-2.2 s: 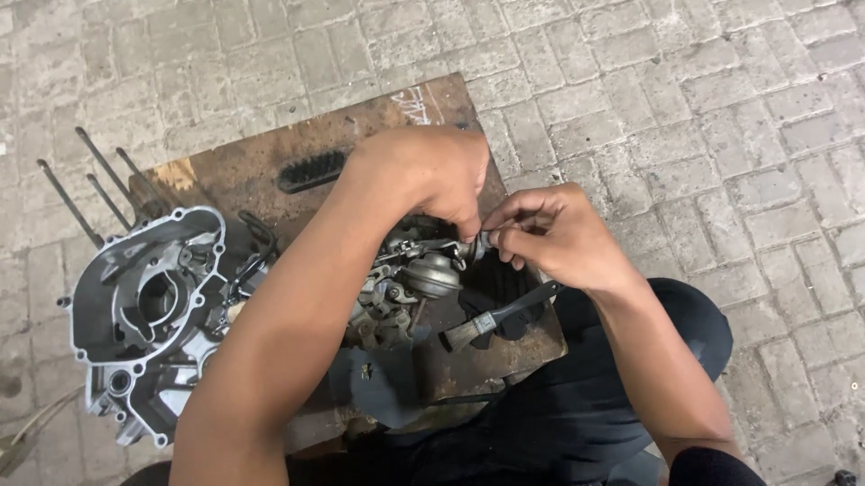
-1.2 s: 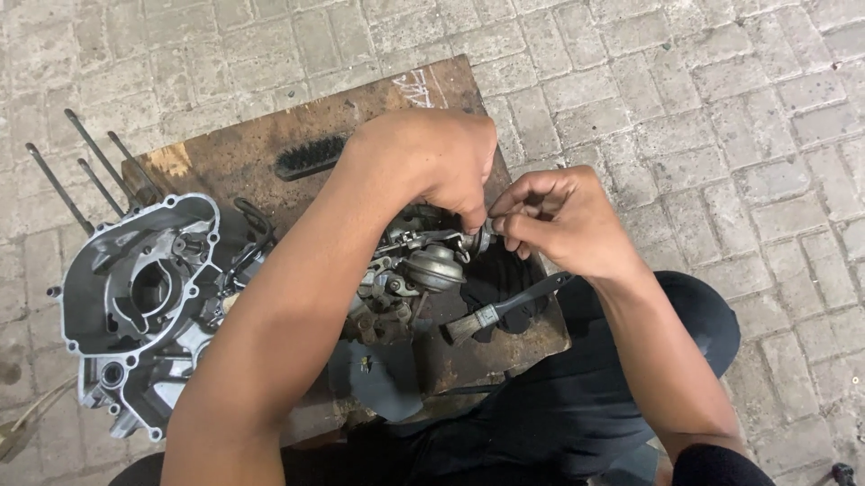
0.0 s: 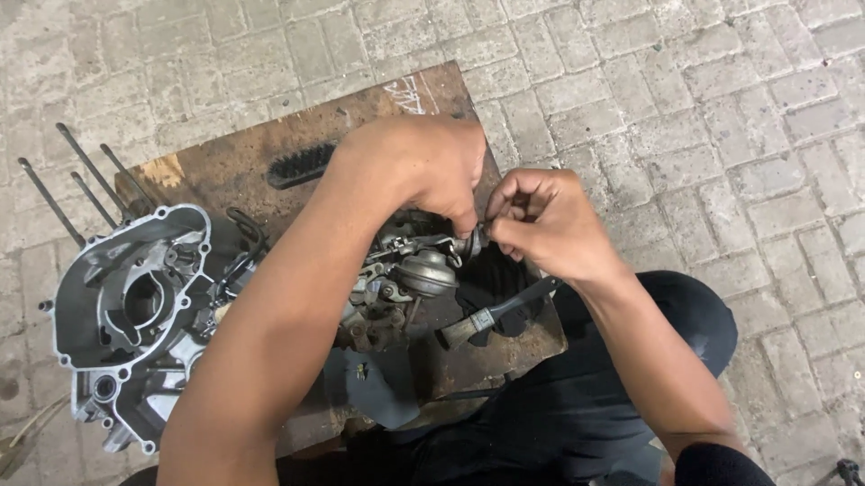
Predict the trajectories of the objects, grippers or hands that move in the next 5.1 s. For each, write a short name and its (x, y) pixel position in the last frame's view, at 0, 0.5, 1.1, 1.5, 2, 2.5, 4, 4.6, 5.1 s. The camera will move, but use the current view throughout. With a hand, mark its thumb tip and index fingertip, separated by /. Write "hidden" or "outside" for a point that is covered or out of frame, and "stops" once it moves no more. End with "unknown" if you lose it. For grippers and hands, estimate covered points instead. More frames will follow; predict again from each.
grey metal carburetor: (395, 270) (395, 267) (393, 267) (390, 266) (387, 266) (385, 263) (320, 282) (322, 287) (327, 210)
left hand: (463, 248)/(443, 208) (458, 245)/(446, 207) (456, 246)/(449, 204) (455, 246)/(448, 200) (449, 241)/(436, 206) (450, 236)/(434, 206) (423, 312)/(426, 241) (388, 278)/(415, 233) (404, 276)/(450, 236)
right hand: (496, 231)/(490, 219) (491, 237)/(488, 224) (484, 223)/(490, 216) (474, 215)/(487, 206) (499, 239)/(492, 230) (477, 248)/(492, 239) (464, 240)/(456, 237) (402, 261)/(390, 270) (388, 212)/(379, 219)

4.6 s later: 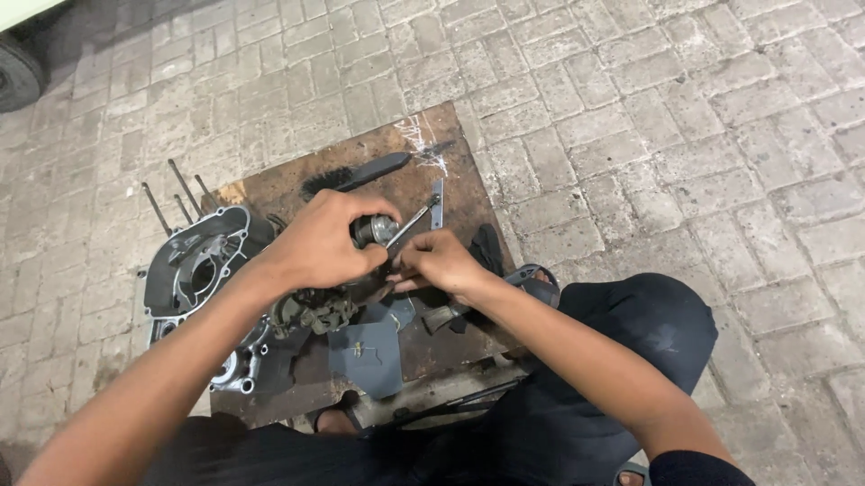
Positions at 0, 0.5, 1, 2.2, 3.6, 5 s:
grey metal carburetor: (338, 277) (346, 216) (340, 187) (353, 177) (414, 198) (402, 195)
small grey scrap of sandpaper: hidden hidden hidden (433, 164) (464, 227) (450, 267)
left hand: (372, 249)/(399, 221) (386, 250)/(424, 220) (380, 239)/(408, 229) (367, 228)/(392, 227) (420, 313)/(407, 242) (440, 293)/(420, 235)
right hand: (404, 259)/(396, 267) (396, 220)/(388, 226) (395, 200)/(389, 212) (445, 166)/(439, 154) (467, 230)/(463, 221) (459, 264)/(459, 265)

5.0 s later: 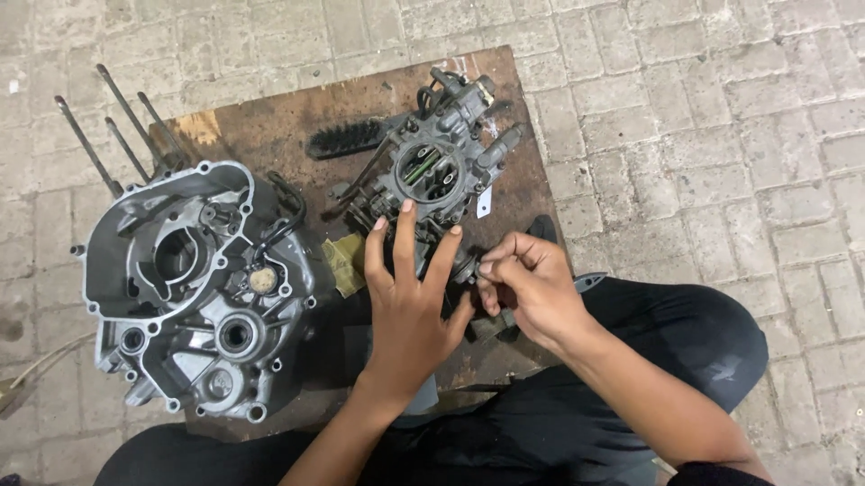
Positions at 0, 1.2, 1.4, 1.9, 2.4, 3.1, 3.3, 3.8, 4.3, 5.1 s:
small grey scrap of sandpaper: (480, 269) (480, 268) (485, 270) (488, 270) (484, 277) (478, 273) (480, 269) (485, 268) (499, 249) (477, 300)
left hand: (465, 297)/(458, 233) (465, 296)/(456, 233) (478, 304)/(460, 240) (473, 301)/(457, 241) (472, 301)/(455, 244) (474, 305)/(457, 238) (475, 307)/(460, 240) (471, 305)/(460, 238) (442, 294)/(439, 265) (462, 306)/(476, 291)
right hand: (489, 265)/(492, 268) (486, 261)/(492, 256) (492, 277)/(482, 261) (497, 277)/(498, 268) (490, 289)/(493, 269) (484, 275)/(484, 269) (484, 270)/(488, 269) (493, 267)/(490, 262) (508, 248)/(503, 240) (488, 316)/(483, 295)

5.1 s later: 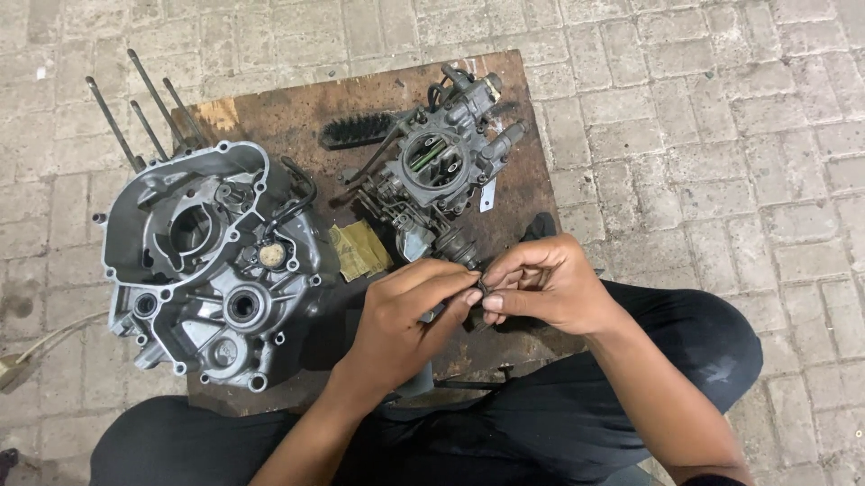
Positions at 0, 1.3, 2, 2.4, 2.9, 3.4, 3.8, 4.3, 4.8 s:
right hand: (491, 304)/(487, 283) (487, 282)/(482, 279) (489, 293)/(490, 292) (487, 292)/(491, 293) (494, 279)/(491, 292) (492, 282)/(486, 293) (485, 277)/(480, 289) (474, 291)/(474, 283) (484, 282)/(482, 285)

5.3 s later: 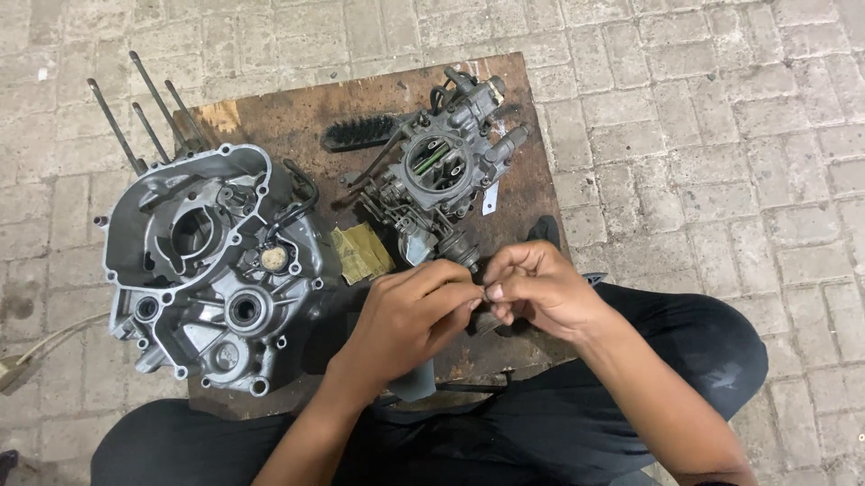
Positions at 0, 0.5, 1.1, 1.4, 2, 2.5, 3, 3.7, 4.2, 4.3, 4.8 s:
small grey scrap of sandpaper: (484, 292) (485, 260) (485, 258) (482, 262) (483, 262) (484, 260) hidden hidden hidden hidden hidden
left hand: (470, 286)/(483, 291) (469, 269)/(471, 241) (470, 266)/(473, 241) (468, 266)/(471, 240) (469, 266)/(473, 242) (472, 268)/(474, 242) stops
right hand: (493, 291)/(489, 282) (493, 256)/(490, 250) (493, 254)/(494, 253) (490, 260)/(495, 264) (492, 259)/(500, 268) (494, 253)/(499, 261) (489, 274)/(485, 273) (493, 267)/(490, 268) (495, 264)/(493, 270) (492, 271)/(489, 273) (493, 263)/(490, 268)

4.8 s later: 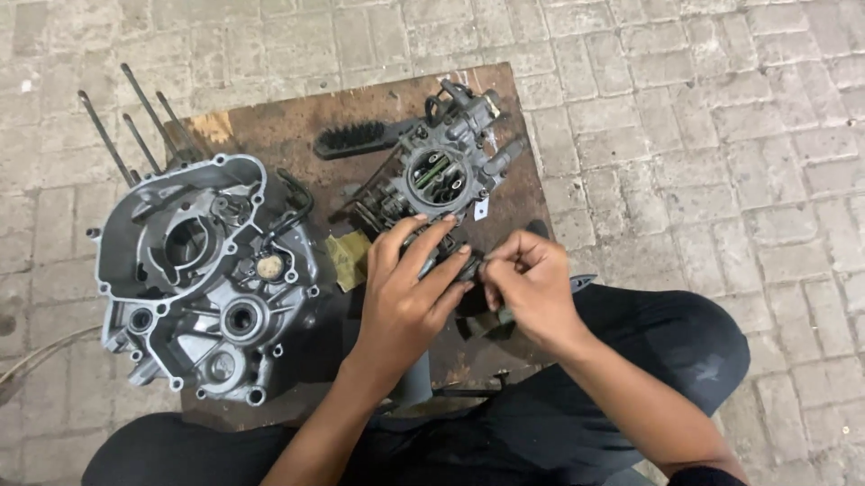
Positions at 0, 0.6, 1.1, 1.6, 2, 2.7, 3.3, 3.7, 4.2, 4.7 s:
right hand: (489, 266)/(486, 271) (496, 260)/(491, 247) (488, 268)/(489, 261) (492, 261)/(491, 251) (487, 257)/(486, 254) (489, 258)/(487, 259) (492, 259)/(491, 261) (495, 260)/(494, 258) stops

